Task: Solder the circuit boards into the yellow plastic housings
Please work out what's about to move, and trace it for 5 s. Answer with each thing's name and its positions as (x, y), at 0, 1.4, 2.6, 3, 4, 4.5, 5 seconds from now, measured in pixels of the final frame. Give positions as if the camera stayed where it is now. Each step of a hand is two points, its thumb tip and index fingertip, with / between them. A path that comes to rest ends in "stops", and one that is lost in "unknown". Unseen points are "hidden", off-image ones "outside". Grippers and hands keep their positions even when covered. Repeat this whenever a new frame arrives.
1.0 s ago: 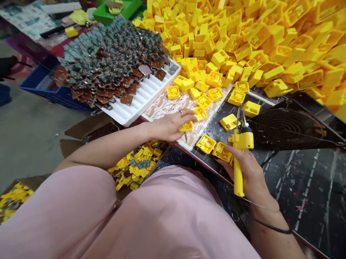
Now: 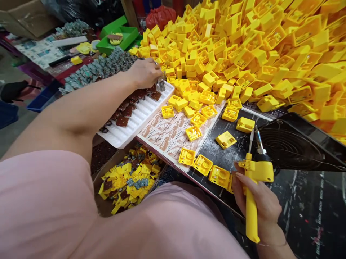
yellow soldering iron: (252, 180) (251, 177) (205, 151) (211, 154) (243, 193) (269, 225) (255, 224)
small wired circuit board: hidden (149, 79) (178, 101) hidden hidden hidden hidden
left hand: (158, 80)/(161, 80) (149, 78)/(147, 74) (174, 102)/(174, 97) (183, 132)/(176, 127) (182, 152)/(180, 154) (187, 161)/(185, 163) (189, 158)/(187, 161)
right hand: (236, 175)/(235, 174) (236, 174)/(233, 169) (187, 164)/(188, 151) (195, 167)/(195, 156) unknown

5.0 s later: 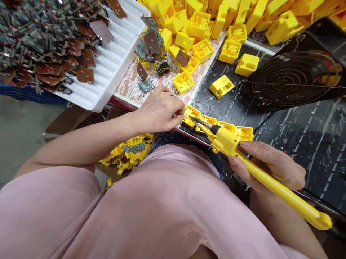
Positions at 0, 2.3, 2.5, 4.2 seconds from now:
yellow plastic housing: (183, 82) (183, 82) (183, 82) (198, 94)
left hand: (179, 113)/(177, 118) (183, 106)/(185, 111) (184, 106)/(183, 110) (196, 81)/(190, 79)

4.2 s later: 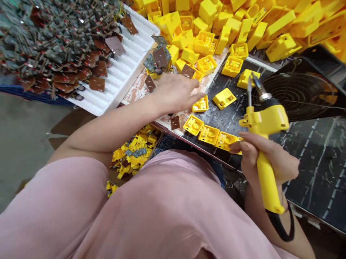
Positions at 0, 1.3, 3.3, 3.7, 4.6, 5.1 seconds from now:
yellow soldering iron: hidden (197, 86) hidden hidden (241, 148) (240, 151)
yellow plastic housing: (201, 104) (186, 101) (183, 113) stops
left hand: (199, 92)/(194, 89) (158, 106)/(160, 107) (177, 106)/(177, 107) (175, 108)/(178, 107) (177, 103)/(176, 107) (174, 110)/(174, 115)

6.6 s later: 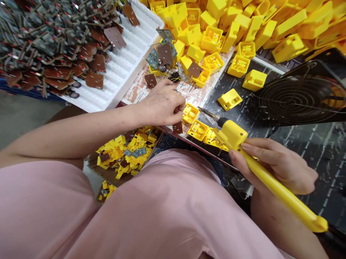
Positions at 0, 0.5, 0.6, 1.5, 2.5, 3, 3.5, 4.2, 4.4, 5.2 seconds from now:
yellow soldering iron: hidden (278, 160) (289, 165) (264, 143) (251, 136) (250, 139) (252, 135) (228, 114) (244, 122) (263, 147)
yellow plastic housing: (198, 130) (198, 130) (198, 130) (198, 130) (198, 130) (198, 130) (198, 130) (202, 120) (198, 128) (198, 128)
small wired circuit board: hidden hidden hidden hidden (182, 102) (182, 102) (182, 102) (191, 4) (196, 97) (204, 131)
left hand: (179, 109)/(178, 112) (178, 108)/(182, 102) (183, 112)/(195, 88) (205, 81)/(213, 73) unknown

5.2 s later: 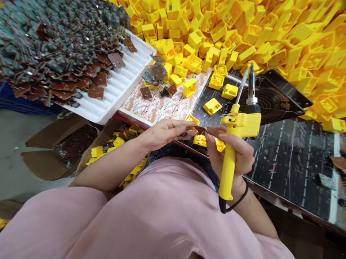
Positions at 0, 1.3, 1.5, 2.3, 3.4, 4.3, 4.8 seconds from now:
yellow soldering iron: (235, 137) (280, 150) (286, 152) (227, 172) (239, 166) (227, 165) (243, 163)
left hand: (192, 126)/(198, 124) (178, 128)/(178, 130) (180, 128)/(180, 131) (179, 129)/(177, 132) (180, 128)/(178, 131) (182, 124)/(180, 126) (181, 123)/(179, 126)

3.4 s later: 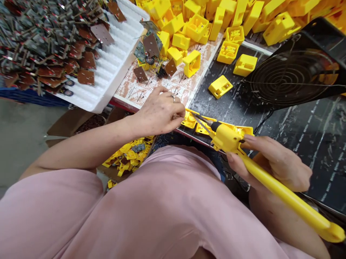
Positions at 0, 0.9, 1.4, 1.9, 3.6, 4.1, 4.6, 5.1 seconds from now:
yellow soldering iron: (246, 160) (232, 157) (251, 156) (273, 151) (205, 106) (202, 112) (221, 121) (254, 139)
small wired circuit board: hidden hidden hidden hidden outside (158, 97) hidden hidden
left hand: (179, 115)/(177, 119) (182, 110)/(180, 113) (181, 109)/(179, 113) (185, 112)/(193, 96) outside (155, 97)/(157, 94) (166, 101)/(170, 98) (173, 105)/(175, 106)
right hand: (225, 147)/(239, 133) (215, 142)/(222, 149) (229, 141)/(241, 136) (240, 150)/(272, 129) (188, 120)/(190, 109) (185, 126)/(185, 113) (198, 126)/(199, 121) (243, 152)/(271, 102)

